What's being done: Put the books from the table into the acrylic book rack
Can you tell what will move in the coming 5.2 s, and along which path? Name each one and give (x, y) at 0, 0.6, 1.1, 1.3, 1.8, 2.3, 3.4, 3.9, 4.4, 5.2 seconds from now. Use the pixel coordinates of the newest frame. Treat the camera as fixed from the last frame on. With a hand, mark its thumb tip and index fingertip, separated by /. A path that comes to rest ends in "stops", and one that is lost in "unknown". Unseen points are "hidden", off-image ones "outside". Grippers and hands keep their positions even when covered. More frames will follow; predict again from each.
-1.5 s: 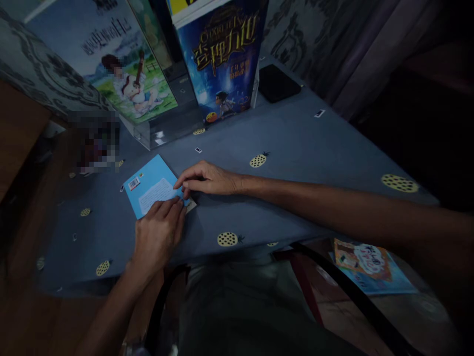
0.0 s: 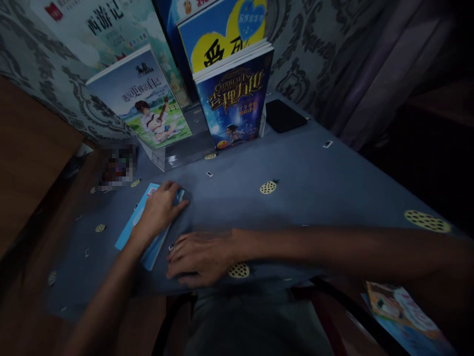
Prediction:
light blue book with a girl on the cover: (148, 223) (151, 223) (149, 222) (154, 221) (166, 229) (179, 229) (175, 233) (176, 236) (176, 261) (150, 180)
left hand: (186, 198)/(183, 191) (179, 197)/(176, 200) (180, 199)/(178, 199) (159, 202)/(163, 198) (137, 219)/(148, 212) (147, 230)/(157, 214) (171, 288)/(168, 248) (168, 270)/(165, 250) (162, 300)/(151, 277) (127, 188)/(140, 177)

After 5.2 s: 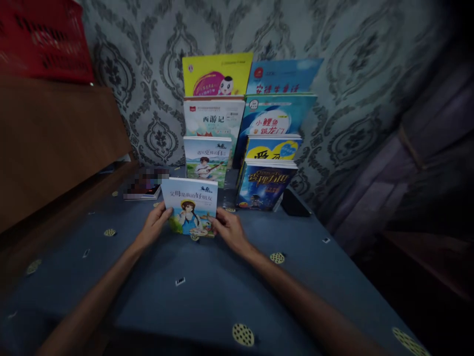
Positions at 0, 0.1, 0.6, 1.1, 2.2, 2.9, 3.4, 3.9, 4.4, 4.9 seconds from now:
light blue book with a girl on the cover: (190, 209) (192, 207) (192, 213) (192, 213) (206, 146) (207, 191) (204, 203) (203, 195) (207, 144) (209, 151)
left hand: (174, 207)/(179, 202) (176, 206)/(182, 201) (178, 216)/(182, 212) (177, 215)/(173, 220) (184, 146)/(179, 153) (191, 184)/(186, 187) (186, 204)/(184, 205) (187, 198)/(183, 200) (190, 150)/(183, 151) (191, 153)/(188, 152)
right hand: (207, 218)/(207, 221) (209, 216)/(211, 222) (211, 220)/(212, 228) (215, 216)/(210, 220) (225, 147)/(224, 150) (225, 188)/(224, 189) (226, 211)/(219, 200) (228, 198)/(223, 197) (235, 143)/(232, 148) (231, 149)/(230, 154)

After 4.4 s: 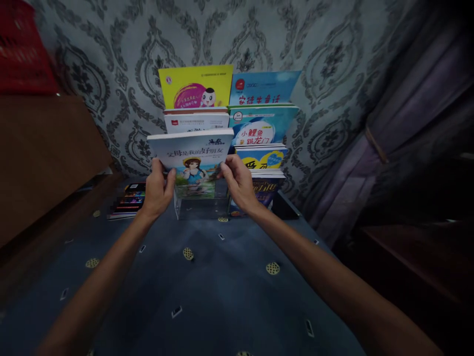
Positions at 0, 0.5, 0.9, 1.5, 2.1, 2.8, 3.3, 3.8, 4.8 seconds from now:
light blue book with a girl on the cover: (193, 163) (195, 167) (197, 167) (198, 165) (194, 164) (198, 168) (198, 176) stops
left hand: (174, 170)/(167, 170) (177, 170)/(173, 168) (178, 168)/(175, 168) (178, 168)/(176, 171) (176, 167)/(174, 171) (177, 172)/(175, 165) (182, 179)/(181, 177) (178, 172)/(177, 174) (173, 172)/(174, 170)
right hand: (221, 162)/(219, 166) (218, 165)/(218, 169) (219, 168)/(219, 172) (220, 169)/(217, 171) (219, 164)/(214, 162) (217, 173)/(216, 169) (216, 172)/(215, 161) (213, 180)/(211, 173) (215, 184)/(210, 177)

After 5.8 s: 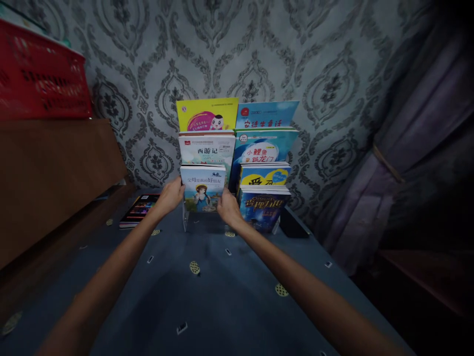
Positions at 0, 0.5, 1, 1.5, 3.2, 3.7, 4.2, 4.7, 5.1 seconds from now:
right hand: (222, 200)/(218, 190) (221, 200)/(219, 190) (221, 200)/(216, 187) (220, 199)/(218, 184) (214, 189)/(223, 171) (214, 190)/(224, 170) (214, 191)/(226, 171) (209, 245)/(213, 229) (208, 247)/(209, 235)

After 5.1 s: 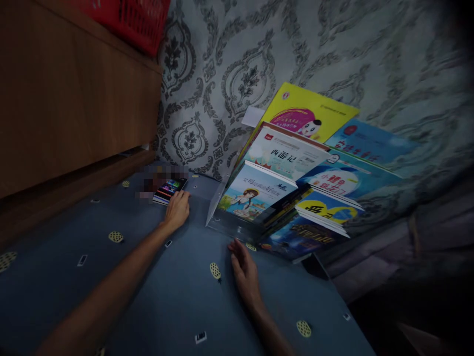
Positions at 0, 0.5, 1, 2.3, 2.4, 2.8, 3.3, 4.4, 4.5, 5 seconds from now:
black book with red title band: (164, 185) (163, 186) (165, 189) (179, 259) (179, 261) (187, 271) (203, 280) (202, 279) (202, 281) (208, 288)
left hand: (184, 202)/(191, 199) (180, 200)/(164, 187) (173, 203)/(167, 190) (192, 243)/(191, 238) (181, 234)/(183, 227) (179, 233)/(176, 230) (190, 243)/(193, 241) (189, 244)/(190, 242) (190, 245)/(190, 242) (200, 267)/(202, 261)
right hand: (232, 253)/(232, 239) (230, 254)/(227, 244) (230, 255)/(222, 246) (215, 272)/(205, 261) (213, 274)/(203, 262) (219, 263)/(211, 260) (193, 288)/(194, 259) (203, 327)/(205, 280) (199, 340)/(201, 284) (201, 335)/(201, 287)

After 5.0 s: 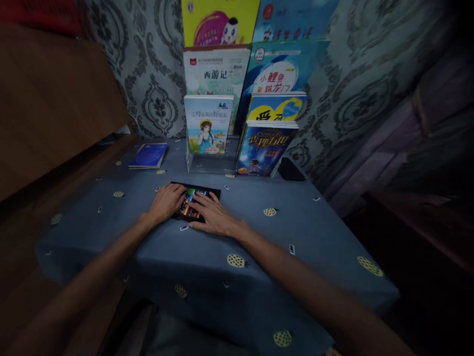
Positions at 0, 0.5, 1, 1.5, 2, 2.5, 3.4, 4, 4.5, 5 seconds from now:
black book with red title band: (190, 204) (191, 203) (188, 201) (189, 189) (205, 172) (200, 178) (197, 181) (190, 180) stops
left hand: (183, 194)/(187, 192) (188, 209)/(190, 198) (189, 220)/(193, 206) (180, 191)/(183, 195) (183, 161)/(175, 176) (180, 158)/(189, 166) (187, 173)/(188, 174) (185, 185)/(187, 188) (189, 186)/(192, 186) (179, 188)/(182, 181)
right hand: (187, 226)/(186, 204) (202, 203)/(201, 190) (203, 201)/(201, 191) (214, 184)/(206, 193) (216, 183)/(214, 180) (211, 186)/(210, 194) (209, 188)/(203, 191) (210, 191)/(201, 190) (210, 193)/(204, 194) (215, 186)/(208, 182)

